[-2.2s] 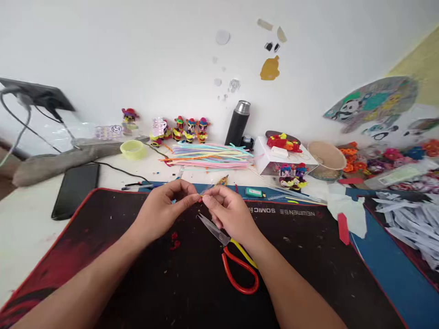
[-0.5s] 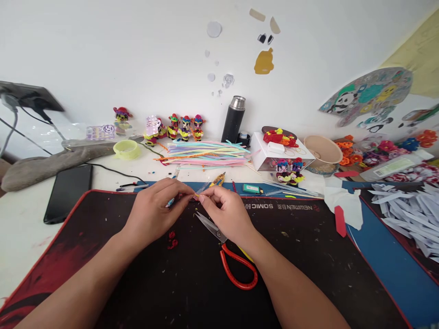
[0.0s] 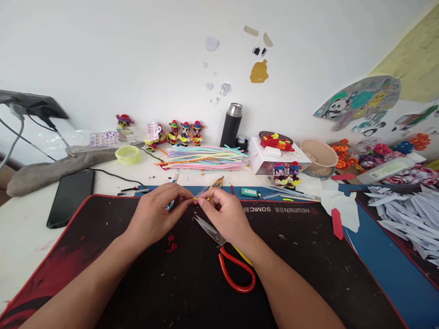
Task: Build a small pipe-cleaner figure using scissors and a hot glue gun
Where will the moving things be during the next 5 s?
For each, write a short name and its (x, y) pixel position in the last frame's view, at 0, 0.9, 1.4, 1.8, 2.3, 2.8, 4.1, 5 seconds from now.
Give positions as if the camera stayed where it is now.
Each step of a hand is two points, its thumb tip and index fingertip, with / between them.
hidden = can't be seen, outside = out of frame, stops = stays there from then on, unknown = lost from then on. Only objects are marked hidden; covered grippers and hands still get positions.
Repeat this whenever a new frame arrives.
left hand: (190, 198)/(193, 200) (192, 198)/(194, 201) (192, 200)/(192, 203) (195, 198)/(194, 202) (191, 201)/(192, 204) (188, 207)/(188, 213) (149, 188)/(152, 191) (197, 200)/(196, 201)

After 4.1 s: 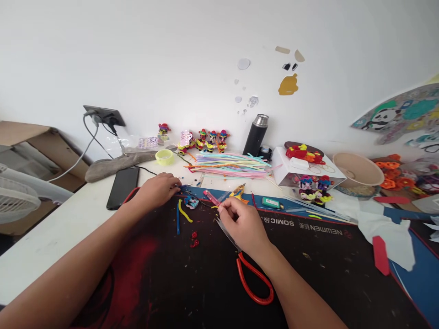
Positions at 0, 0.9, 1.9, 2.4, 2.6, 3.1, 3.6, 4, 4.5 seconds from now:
small gold pipe-cleaner loop: (217, 207) (224, 203) (221, 204) (220, 203) (221, 203) (221, 203) (217, 204) (216, 205) (213, 208)
left hand: (179, 187)/(181, 190) (222, 202)/(219, 204) (222, 203)/(220, 199) (221, 205)/(220, 203) (221, 206)/(220, 199) (221, 207)/(222, 201) (219, 205)/(220, 200) (219, 205)/(218, 200) (216, 208)/(215, 204)
right hand: (221, 209)/(221, 215) (225, 202)/(228, 209) (224, 202)/(224, 209) (222, 204)/(220, 208) (224, 202)/(224, 209) (223, 202)/(223, 209) (220, 205)/(219, 207) (219, 208)/(217, 206) (214, 209)/(216, 210)

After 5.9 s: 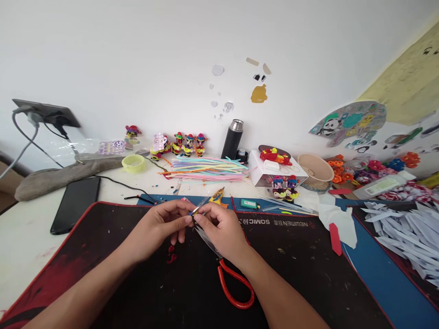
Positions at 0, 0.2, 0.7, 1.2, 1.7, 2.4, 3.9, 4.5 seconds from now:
thin blue pen with silver tip: (191, 215) (191, 215) (191, 215) (191, 216) (190, 215) (187, 215) hidden (127, 208)
left hand: (195, 216)/(196, 211) (196, 217)/(196, 213) (196, 219)/(197, 211) (197, 218)/(198, 211) (194, 217)/(197, 212) (192, 215)/(198, 211) (159, 197)/(165, 194) (187, 218)/(196, 217)

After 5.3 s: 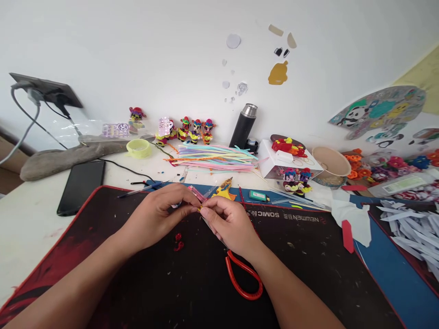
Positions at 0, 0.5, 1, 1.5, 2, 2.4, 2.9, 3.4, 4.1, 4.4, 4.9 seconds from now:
left hand: (196, 205)/(200, 208) (198, 207)/(197, 211) (202, 211)/(197, 215) (202, 208)/(201, 211) (205, 206)/(197, 209) (203, 206)/(196, 211) (201, 210)/(196, 212) (204, 210)/(197, 212) (204, 204)/(196, 210) stops

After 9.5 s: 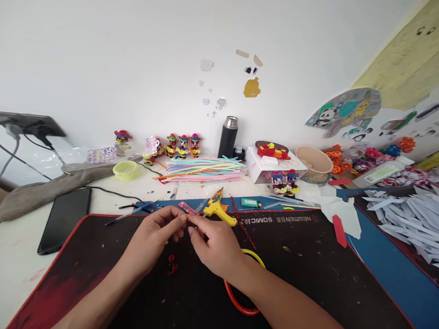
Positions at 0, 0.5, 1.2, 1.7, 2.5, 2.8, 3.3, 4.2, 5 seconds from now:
small gold pipe-cleaner loop: (187, 216) (186, 214) (188, 215) (191, 214) (196, 220) (196, 219) (194, 222) (194, 222) (204, 216)
left hand: (191, 213)/(186, 223) (190, 213)/(184, 223) (192, 214)/(187, 222) (193, 215)/(188, 224) (199, 220)/(193, 231) (194, 215)/(191, 224) (198, 221)/(193, 229) (200, 222)/(192, 228) (190, 213)/(183, 221)
right hand: (192, 229)/(180, 218) (191, 228)/(180, 216) (190, 229)/(182, 214) (198, 216)/(190, 215) (198, 219)/(197, 223) (198, 220)/(199, 222) (196, 223)/(197, 224) (196, 223)/(197, 225) (204, 207)/(206, 213)

